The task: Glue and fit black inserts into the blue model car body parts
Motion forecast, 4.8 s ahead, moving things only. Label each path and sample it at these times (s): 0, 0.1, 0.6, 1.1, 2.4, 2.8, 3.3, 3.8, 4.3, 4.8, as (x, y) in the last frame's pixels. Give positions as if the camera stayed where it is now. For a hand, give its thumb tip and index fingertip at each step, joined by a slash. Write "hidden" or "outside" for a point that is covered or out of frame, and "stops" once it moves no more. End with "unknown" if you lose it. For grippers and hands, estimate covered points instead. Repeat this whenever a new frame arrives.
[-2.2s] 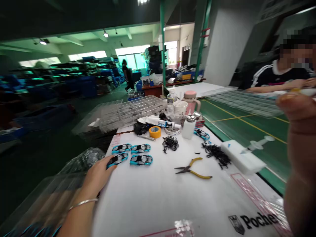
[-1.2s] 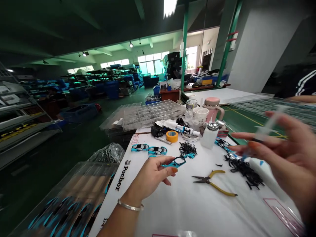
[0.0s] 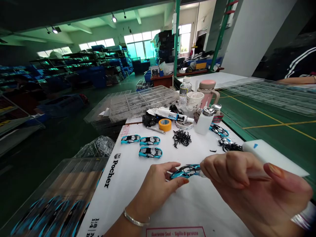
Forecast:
blue model car body: (186, 172) (186, 172) (186, 171) (186, 172) (185, 171) (185, 171) (188, 172) (196, 177) (199, 179) (201, 181)
clear glue syringe: (242, 173) (241, 173) (239, 174) (239, 174) (240, 172) (239, 178) (248, 152) (230, 153) (227, 156) (224, 158)
left hand: (189, 179)/(182, 164) (189, 178)/(183, 164) (189, 179)/(183, 164) (189, 179)/(183, 164) (188, 177)/(181, 163) (188, 177)/(181, 164) (185, 182)/(179, 157) (181, 177)/(193, 175) (184, 179)/(195, 181) (185, 180)/(197, 183)
right hand: (277, 166)/(250, 186) (274, 168)/(249, 187) (269, 168)/(246, 186) (271, 170)/(246, 186) (270, 167)/(247, 185) (274, 177)/(247, 192) (313, 111)/(274, 129) (259, 129)/(251, 144) (253, 136)/(247, 141) (249, 137)/(247, 145)

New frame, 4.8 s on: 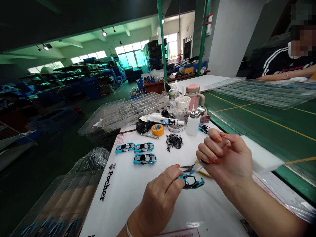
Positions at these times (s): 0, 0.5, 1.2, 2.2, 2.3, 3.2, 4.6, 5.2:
blue model car body: (189, 181) (188, 180) (187, 180) (185, 176) (186, 175) (174, 167) (165, 160) (161, 159)
clear glue syringe: (207, 157) (208, 156) (208, 156) hidden hidden (279, 136) stops
left hand: (175, 183)/(185, 184) (174, 182)/(183, 183) (173, 181)/(182, 182) (170, 178)/(177, 178) (171, 178)/(178, 177) (170, 175)/(161, 163) (167, 172)/(155, 156) (165, 170)/(150, 154)

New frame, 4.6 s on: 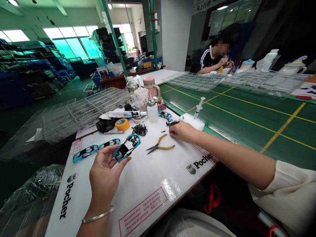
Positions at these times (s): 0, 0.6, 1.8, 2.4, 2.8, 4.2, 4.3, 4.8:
blue model car body: (127, 147) (123, 147) (129, 153) (129, 153) (130, 154) (133, 154) stops
small black plastic insert: (170, 134) (167, 129) (139, 158) (132, 152) (134, 152) hidden hidden hidden
right hand: (172, 134)/(173, 134) (170, 133)/(170, 134) (142, 152)/(140, 156) (136, 149)/(134, 153) (138, 151)/(136, 155) (140, 149)/(134, 152) (140, 148)/(134, 153) (140, 149)/(134, 154)

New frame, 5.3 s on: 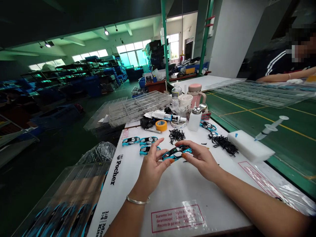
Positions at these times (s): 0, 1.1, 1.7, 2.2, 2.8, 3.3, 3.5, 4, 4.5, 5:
blue model car body: (177, 153) (178, 156) (176, 152) (176, 152) (160, 145) (159, 145) (162, 148) (166, 149) (172, 153) (175, 155)
small black plastic insert: hidden hidden hidden hidden hidden hidden hidden (181, 136) (176, 148) (177, 149)
left hand: (174, 157)/(162, 139) (174, 158)/(165, 141) (171, 155)/(161, 139) (171, 156)/(161, 140) (160, 153)/(144, 133) (158, 153)/(144, 134) (160, 155)/(150, 135) (162, 157)/(156, 136) (165, 159)/(174, 144) (168, 159)/(178, 147)
right hand: (183, 153)/(177, 145) (186, 155)/(180, 158) (192, 146)/(189, 138) (191, 145)/(188, 139) (210, 126)/(207, 123) (184, 139)/(184, 142) (184, 139)/(182, 141) (186, 138)/(183, 141) (179, 144)/(176, 147) (177, 150)/(175, 151)

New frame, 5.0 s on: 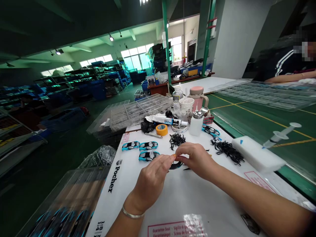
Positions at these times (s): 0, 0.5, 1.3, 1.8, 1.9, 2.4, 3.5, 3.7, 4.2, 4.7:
blue model car body: (173, 164) (183, 168) stops
small black plastic insert: (176, 157) (180, 164) (180, 166) hidden hidden hidden hidden hidden hidden hidden
left hand: (166, 168)/(176, 156) (172, 177)/(184, 168) (170, 178)/(183, 171) (168, 176)/(176, 169) (167, 176)/(175, 169) (168, 176)/(176, 170) (169, 179)/(178, 172) stops
right hand: (176, 157)/(175, 159) (180, 169)/(181, 166) (181, 169)/(179, 168) (186, 160)/(178, 157) (188, 154)/(183, 152) (183, 164)/(182, 162) (183, 154)/(183, 156) (184, 152)/(187, 155) (184, 166)/(185, 166) (183, 165)/(184, 165)

